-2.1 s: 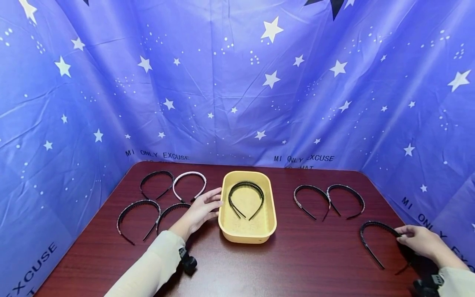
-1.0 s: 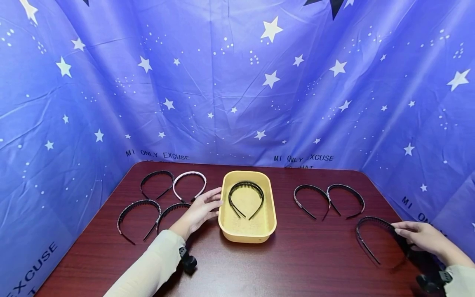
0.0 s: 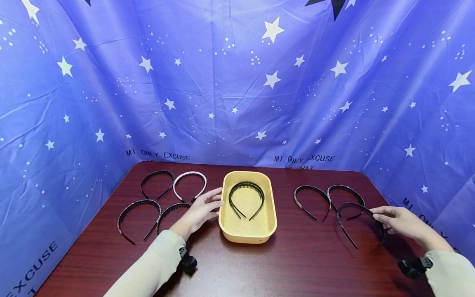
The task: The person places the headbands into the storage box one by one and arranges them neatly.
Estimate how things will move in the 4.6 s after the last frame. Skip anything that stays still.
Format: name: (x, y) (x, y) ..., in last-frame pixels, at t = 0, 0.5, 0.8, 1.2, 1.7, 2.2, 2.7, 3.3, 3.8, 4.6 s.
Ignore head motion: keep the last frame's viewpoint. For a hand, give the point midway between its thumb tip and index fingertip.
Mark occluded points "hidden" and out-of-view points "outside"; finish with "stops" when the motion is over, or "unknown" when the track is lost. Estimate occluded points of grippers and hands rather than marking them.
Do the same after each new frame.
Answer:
black toothed headband: (360, 222) (344, 214) (333, 208) (320, 204) (308, 201) (297, 198) (280, 194) (265, 189) (255, 190) (249, 192)
right hand: (378, 216) (361, 206) (350, 201) (336, 195) (324, 191) (313, 188) (298, 185) (282, 179) (273, 179) (265, 180)

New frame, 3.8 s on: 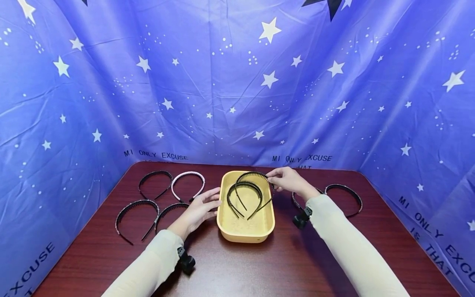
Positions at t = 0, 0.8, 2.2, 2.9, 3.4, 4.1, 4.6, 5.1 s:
black toothed headband: (253, 190) (247, 192) (245, 194) stops
right hand: (271, 179) (263, 180) (259, 182) (260, 182) (259, 183) (261, 180) (269, 179) (280, 178)

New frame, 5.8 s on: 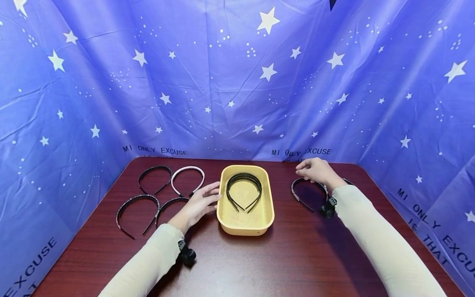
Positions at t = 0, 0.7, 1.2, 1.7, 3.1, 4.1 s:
right hand: (301, 172) (320, 176) (324, 184) (323, 185) (324, 184) (324, 180)

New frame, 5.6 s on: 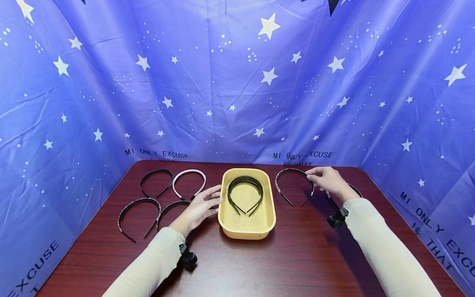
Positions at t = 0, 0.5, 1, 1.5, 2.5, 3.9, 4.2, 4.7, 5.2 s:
dark headband with pink decorations: (295, 186) (285, 183) (272, 182) (259, 183) (247, 189) (249, 193) (249, 193) (248, 192) (245, 194)
right hand: (311, 175) (301, 173) (288, 172) (275, 173) (264, 177) (262, 178) (262, 177) (262, 177) (260, 180)

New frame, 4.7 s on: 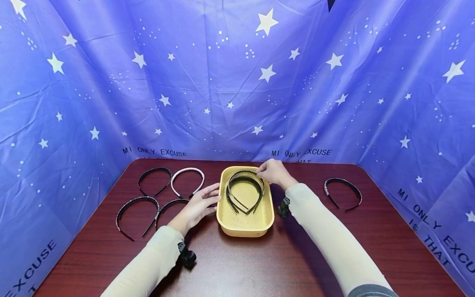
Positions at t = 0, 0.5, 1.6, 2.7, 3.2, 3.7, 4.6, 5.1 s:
right hand: (260, 175) (258, 178) (258, 179) (286, 169) (313, 166) (338, 168) (363, 187) (363, 194)

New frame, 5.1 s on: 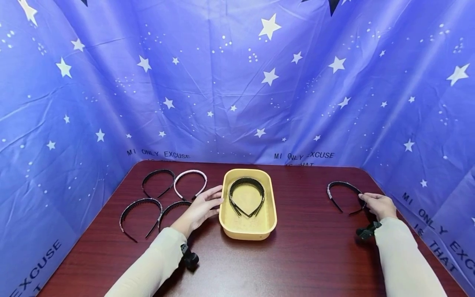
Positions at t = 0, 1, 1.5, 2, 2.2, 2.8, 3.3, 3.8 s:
dark headband with pale decorations: (346, 196) (346, 197) (344, 197) (343, 197) (341, 193) (327, 185) (315, 181) (300, 178)

